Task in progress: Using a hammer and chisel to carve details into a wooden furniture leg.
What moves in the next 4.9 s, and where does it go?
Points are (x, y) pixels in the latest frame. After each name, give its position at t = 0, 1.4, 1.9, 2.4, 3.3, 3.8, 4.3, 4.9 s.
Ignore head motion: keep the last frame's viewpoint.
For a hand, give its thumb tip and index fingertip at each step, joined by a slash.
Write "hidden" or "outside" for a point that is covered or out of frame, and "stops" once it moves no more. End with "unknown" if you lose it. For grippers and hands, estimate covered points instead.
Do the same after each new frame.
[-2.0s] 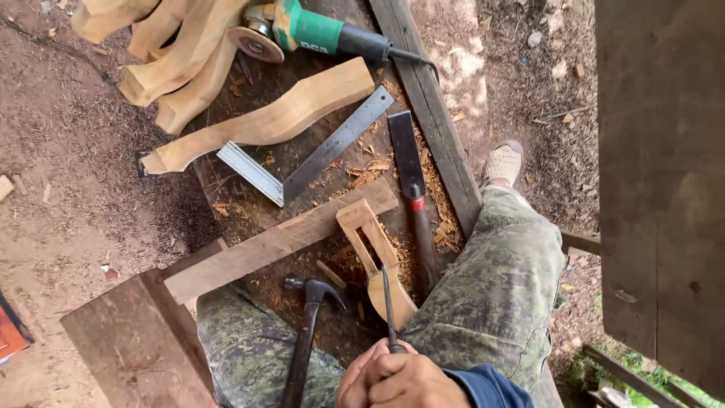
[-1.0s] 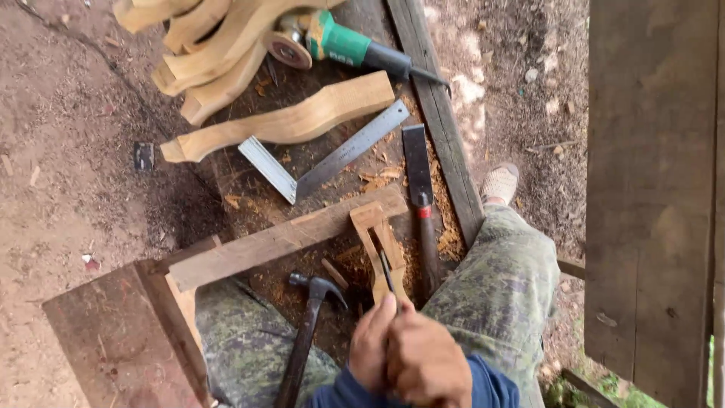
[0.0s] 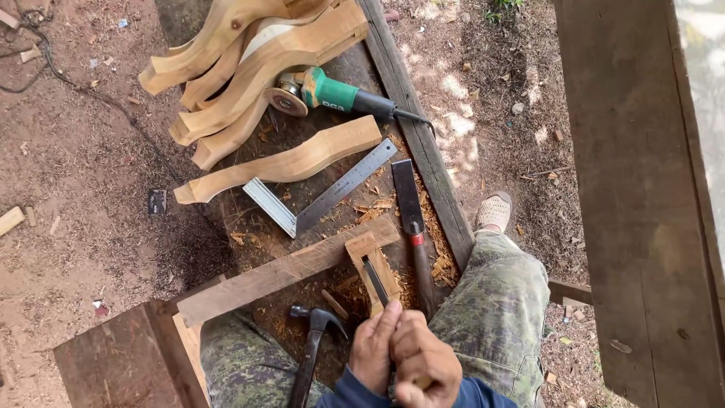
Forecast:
narrow chisel with dark wooden handle: (392, 315) (403, 293) (401, 292) (396, 283) (358, 338) (353, 220) (349, 195) (349, 195)
curved wooden leg with mortise slots: (382, 295) (382, 295) (382, 295) (382, 295) (382, 295) (414, 294) (418, 267) (366, 261)
left hand: (390, 303)/(402, 327) (484, 347)/(452, 352) (462, 344)/(443, 345) (466, 326)/(442, 333) (343, 371)/(318, 350) (333, 242)/(319, 231) (330, 264)/(315, 250) (324, 273)/(314, 259)
right hand: (397, 391)/(401, 378) (499, 364)/(484, 380) unknown

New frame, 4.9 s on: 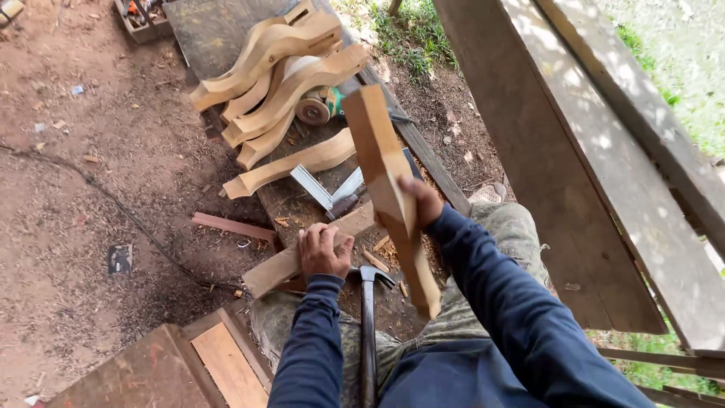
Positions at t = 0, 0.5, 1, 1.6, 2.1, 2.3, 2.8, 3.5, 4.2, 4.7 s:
curved wooden leg with mortise slots: (392, 198) (340, 255) (299, 250) (299, 231) (318, 305) (324, 294) (312, 251) (365, 219) (374, 214) (370, 205)
left hand: (349, 235)/(333, 230) (361, 311)/(345, 279) (288, 285)/(277, 247) (288, 267)/(286, 236) (312, 334)/(328, 361) (315, 323)/(342, 351) (334, 283)/(292, 264) (358, 253)/(379, 268) (352, 269)/(344, 254) (343, 274)/(334, 255)
right hand: (401, 184)/(377, 195) (340, 229)/(334, 223) (381, 255)/(379, 253) (369, 236)/(368, 242) (400, 233)/(376, 218) (404, 237)/(382, 221) (387, 229)/(386, 241) (374, 236)/(361, 210) (365, 232)/(386, 217) (365, 232)/(384, 213)

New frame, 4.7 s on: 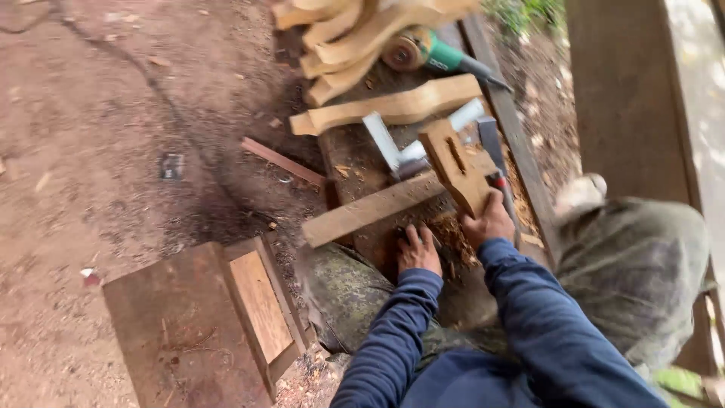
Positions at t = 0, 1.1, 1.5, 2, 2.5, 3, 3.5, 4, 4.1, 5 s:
narrow chisel with dark wooden handle: (417, 165) (417, 165) (417, 165) (393, 172) (390, 175) (401, 162) (429, 249) (457, 261) (455, 263) (485, 254)
curved wooden leg with mortise slots: (470, 187) (478, 236) (477, 248) (479, 233) (477, 236) (488, 230) (476, 236) (469, 238) (468, 239) (520, 234)
left hand: (424, 250)/(420, 229) (416, 253)/(414, 227) (431, 249)/(424, 229) (392, 176)/(373, 171) (383, 184)/(367, 177) (401, 178)/(387, 166) (455, 276)/(443, 262) (486, 265)/(468, 268) (482, 265)/(464, 271) (457, 288)/(448, 281)
right hand: (461, 213)/(487, 199) (480, 231)/(499, 228) (483, 240)/(482, 221) (488, 228)/(486, 215) (492, 212)/(487, 212) (494, 213)/(494, 205) (489, 237)/(483, 219) (487, 243)/(479, 225) (486, 244)/(478, 226) (531, 271)/(537, 248)

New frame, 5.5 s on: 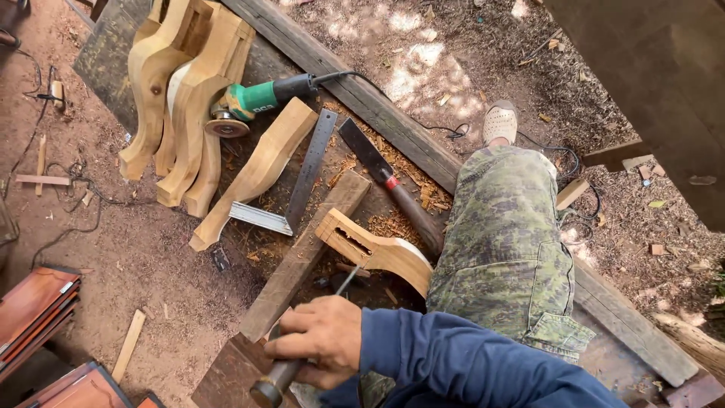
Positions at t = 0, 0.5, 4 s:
narrow chisel with dark wooden handle: (312, 329) (351, 297) (328, 362)
left hand: (296, 373)/(279, 356) (288, 332)/(310, 328) (382, 294)/(368, 285)
right hand: (296, 377)/(272, 352) (302, 356)/(319, 335) (318, 397)/(329, 371)

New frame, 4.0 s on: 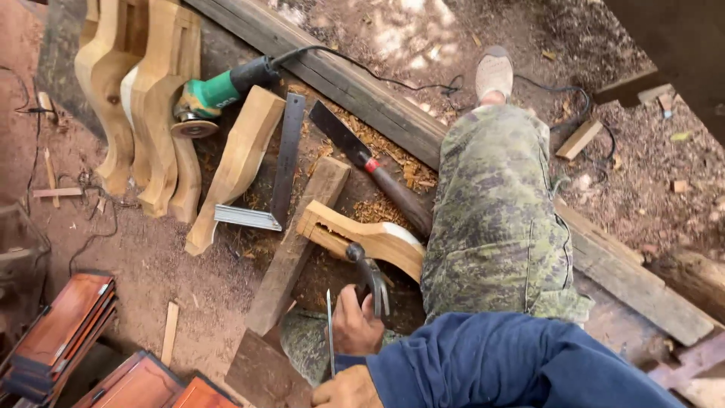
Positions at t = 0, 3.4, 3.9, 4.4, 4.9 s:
narrow chisel with dark wooden handle: (333, 365) (321, 313) (297, 328) (302, 332) (306, 335)
claw hammer with dark handle: (365, 308) hidden outside outside outside
right hand: (331, 394)/(337, 371) (277, 368)/(297, 350) (299, 370)/(290, 342) (311, 341)/(308, 320) (289, 367)/(291, 353)

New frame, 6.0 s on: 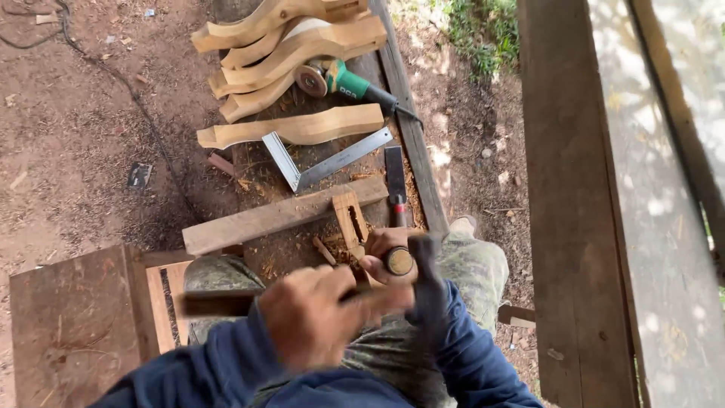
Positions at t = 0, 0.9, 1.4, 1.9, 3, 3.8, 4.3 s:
narrow chisel with dark wooden handle: (387, 258) (384, 261) (382, 263) (371, 250) (362, 179) (387, 163) (376, 180)
curved wooden leg with mortise slots: (360, 247) (360, 247) (360, 247) (360, 247) (375, 255) (366, 211) (366, 211)
claw hammer with dark handle: (312, 301) (280, 300) (300, 318) (280, 298) (287, 323) (306, 328) (307, 326)
left hand: (380, 320)/(402, 277) (357, 298)/(373, 252) (370, 325)/(390, 279) (365, 311)/(381, 276) (304, 315)/(291, 284) (321, 317)/(304, 286) (324, 317)/(308, 285)
right hand: (370, 271)/(379, 264) (367, 271)/(370, 249) (367, 273)/(371, 256) (354, 263)/(367, 258) (339, 188)/(352, 190) (403, 167)/(382, 152) (363, 190)/(364, 189)

